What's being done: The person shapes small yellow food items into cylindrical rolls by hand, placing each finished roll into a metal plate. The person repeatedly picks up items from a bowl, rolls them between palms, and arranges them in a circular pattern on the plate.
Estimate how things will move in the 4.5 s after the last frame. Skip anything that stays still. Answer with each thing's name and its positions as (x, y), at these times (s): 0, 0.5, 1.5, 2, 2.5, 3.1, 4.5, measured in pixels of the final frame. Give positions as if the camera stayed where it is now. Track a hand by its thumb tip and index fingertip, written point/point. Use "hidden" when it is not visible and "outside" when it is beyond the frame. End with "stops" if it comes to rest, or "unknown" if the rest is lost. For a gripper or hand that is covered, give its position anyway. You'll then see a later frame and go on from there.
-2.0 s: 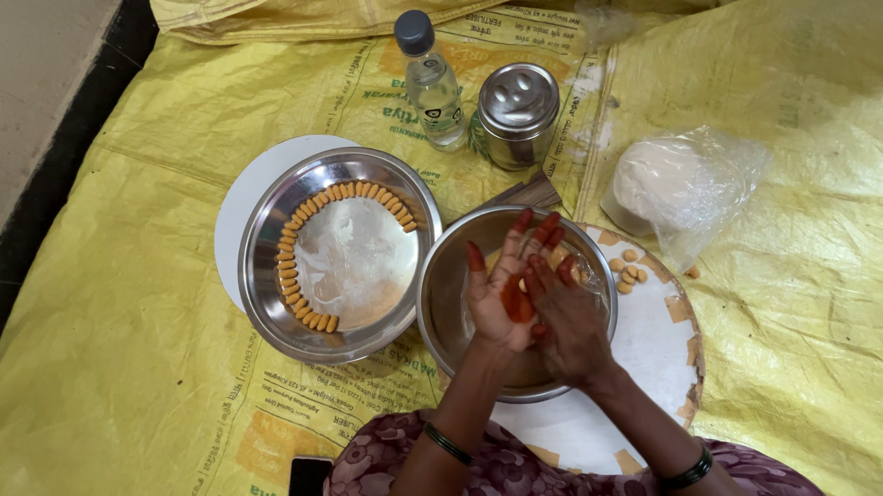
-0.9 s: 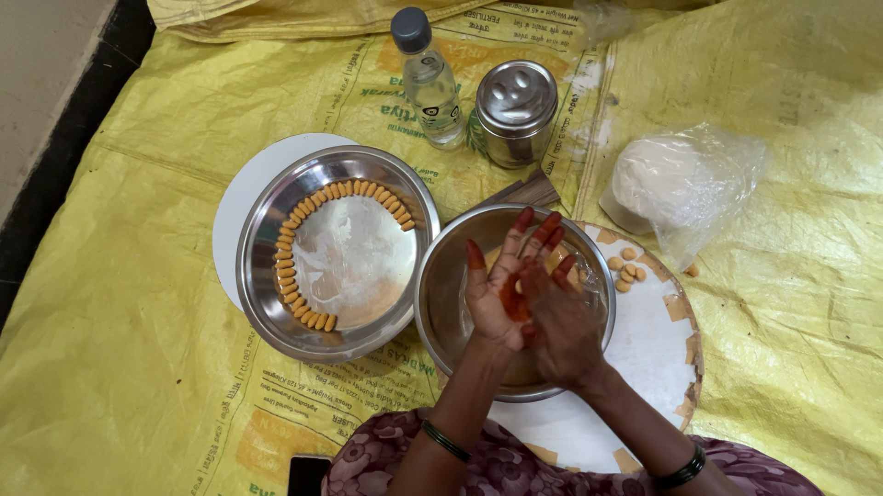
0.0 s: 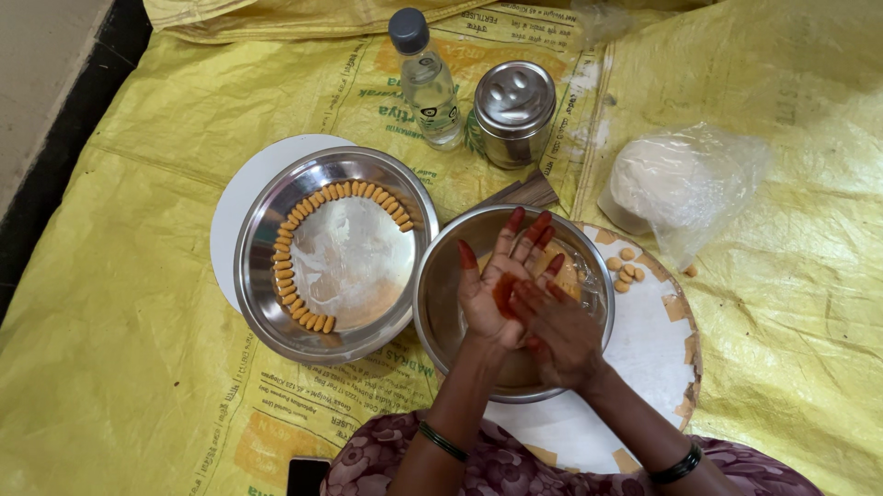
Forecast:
right hand: (528, 327)/(510, 294) (531, 318)/(524, 279) (532, 331)/(515, 298) (542, 305)/(536, 271) (527, 332)/(513, 297) (542, 310)/(537, 274) (574, 293)/(534, 265)

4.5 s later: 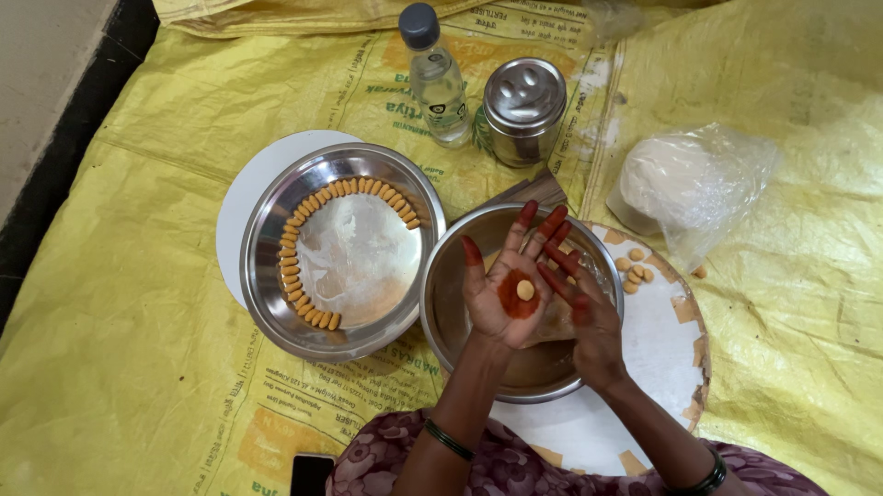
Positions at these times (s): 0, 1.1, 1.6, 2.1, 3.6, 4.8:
small yellow dough piece: (526, 289) (650, 237) (632, 246) (617, 254) stops
left hand: (458, 237)/(535, 205) (524, 243)/(545, 216) (561, 283)/(562, 272) (553, 317)/(548, 255) (550, 319)/(536, 252) (551, 315)/(535, 247)
right hand: (581, 293)/(540, 264) (652, 242)/(657, 228) (622, 252)/(627, 247) (574, 279)/(564, 265) (553, 282)/(543, 266) (554, 278)/(547, 265)

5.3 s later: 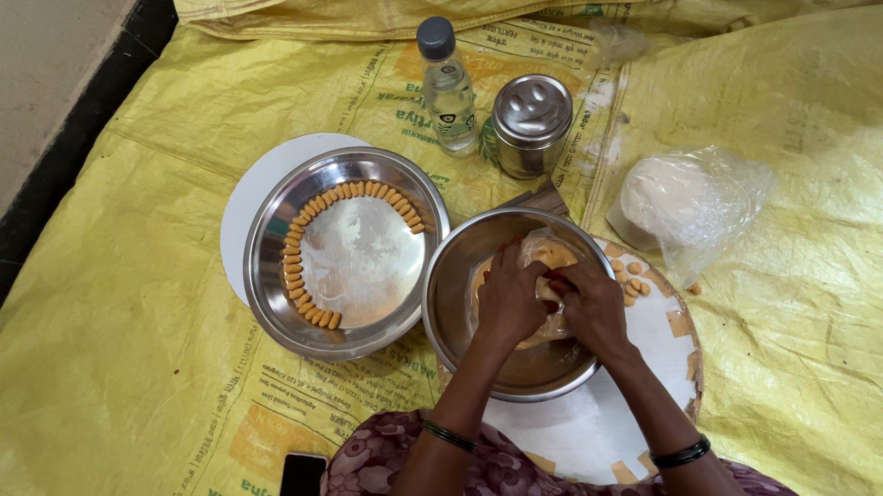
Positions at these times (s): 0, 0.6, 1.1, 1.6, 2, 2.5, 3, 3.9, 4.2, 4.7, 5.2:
left hand: (555, 310)/(547, 272) (550, 266)/(553, 253) (567, 275)/(571, 261) (576, 290)/(580, 267) (560, 277)/(568, 264) (567, 273)/(557, 251) (571, 282)/(573, 249) (569, 274)/(550, 246) stops
right hand: (561, 285)/(554, 273) (582, 273)/(576, 257) (579, 277)/(578, 264) (580, 273)/(580, 263) (578, 276)/(574, 265) (581, 280)/(574, 265) (581, 278)/(578, 267) (584, 279)/(575, 267) (585, 277)/(580, 263) (579, 285)/(578, 266) (585, 279)/(577, 273)

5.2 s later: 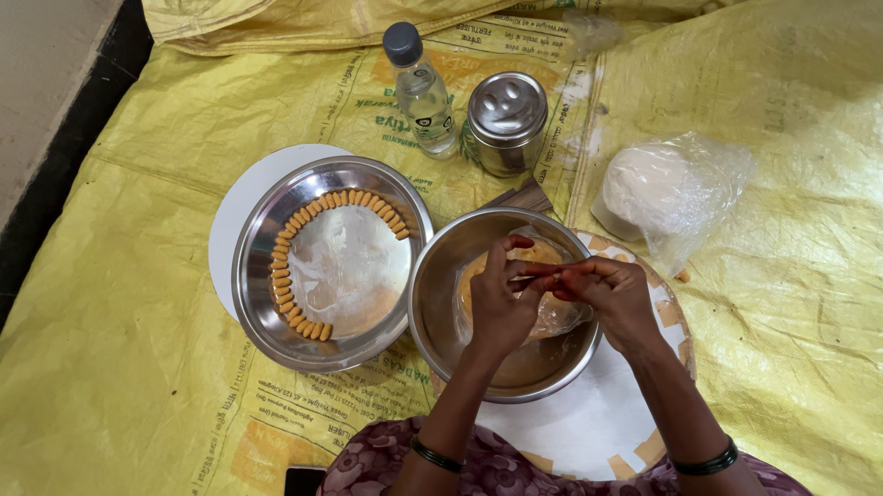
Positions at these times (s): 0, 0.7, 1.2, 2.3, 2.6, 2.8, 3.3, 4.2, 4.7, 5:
small yellow dough piece: (555, 274) (556, 273) (554, 271) (515, 288) (510, 304) (538, 286) (567, 279) hidden hidden hidden
left hand: (551, 276)/(532, 244) (555, 278)/(533, 243) (555, 277)/(533, 248) (453, 250)/(517, 212) (444, 254)/(506, 217) (468, 251)/(518, 221) (557, 283)/(556, 271) (460, 254)/(520, 219) (448, 256)/(511, 215) (457, 254)/(524, 216)
right hand: (568, 277)/(560, 271) (566, 280)/(562, 265) (563, 280)/(557, 264) (532, 320)/(521, 278) (517, 318)/(516, 300) (546, 296)/(544, 273) (576, 289)/(572, 268) (517, 332)/(512, 296) (522, 330)/(512, 300) (524, 344)/(508, 306)

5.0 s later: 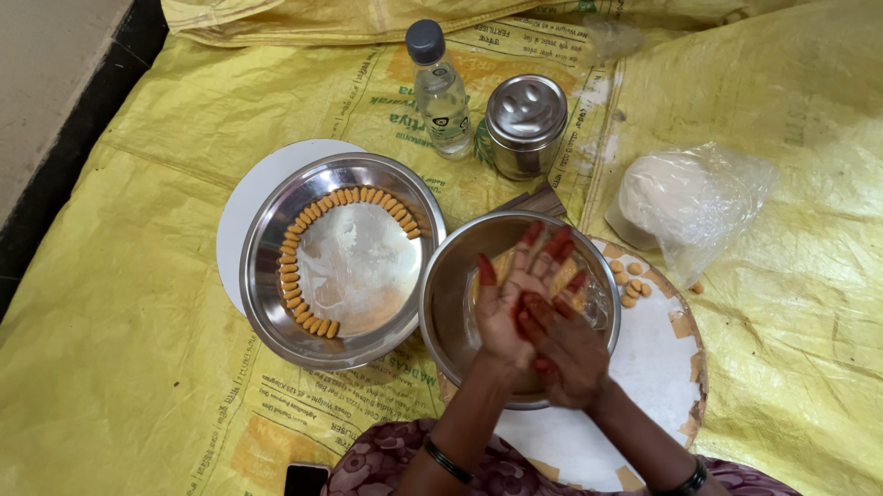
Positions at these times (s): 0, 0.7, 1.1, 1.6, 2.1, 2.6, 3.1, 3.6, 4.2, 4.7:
left hand: (476, 256)/(544, 220) (467, 255)/(534, 218) (473, 258)/(539, 224) (479, 258)/(548, 226) (472, 252)/(543, 219) (458, 254)/(527, 218) (458, 252)/(530, 218) (459, 252)/(527, 211) (464, 251)/(538, 213) (461, 252)/(531, 212)
right hand: (539, 349)/(524, 310) (532, 351)/(519, 315) (545, 338)/(533, 306) (554, 325)/(547, 287) (536, 363)/(519, 323) (552, 334)/(537, 300) (543, 339)/(523, 294) (537, 346)/(525, 297) (534, 363)/(518, 304) (538, 344)/(531, 296)

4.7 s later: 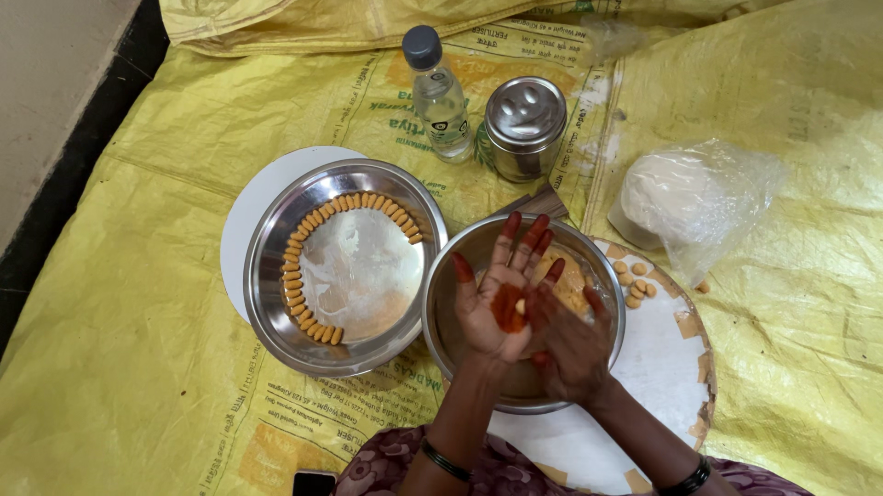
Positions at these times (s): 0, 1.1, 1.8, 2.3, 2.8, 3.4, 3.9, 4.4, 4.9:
small yellow dough piece: (521, 306) (520, 306) (543, 306) (660, 259) (647, 264) (631, 270) stops
left hand: (454, 257)/(523, 214) (463, 254)/(534, 218) (490, 248)/(542, 219) (565, 282)/(561, 261) (556, 310)/(550, 270) (538, 308)/(531, 301) (556, 335)/(540, 263) stops
right hand: (534, 347)/(526, 299) (535, 346)/(525, 300) (543, 316)/(550, 299) (657, 263)/(656, 252) (636, 268)/(629, 261) (548, 301)/(541, 280) (547, 291)/(550, 277) (558, 301)/(547, 282) (559, 289)/(551, 278)

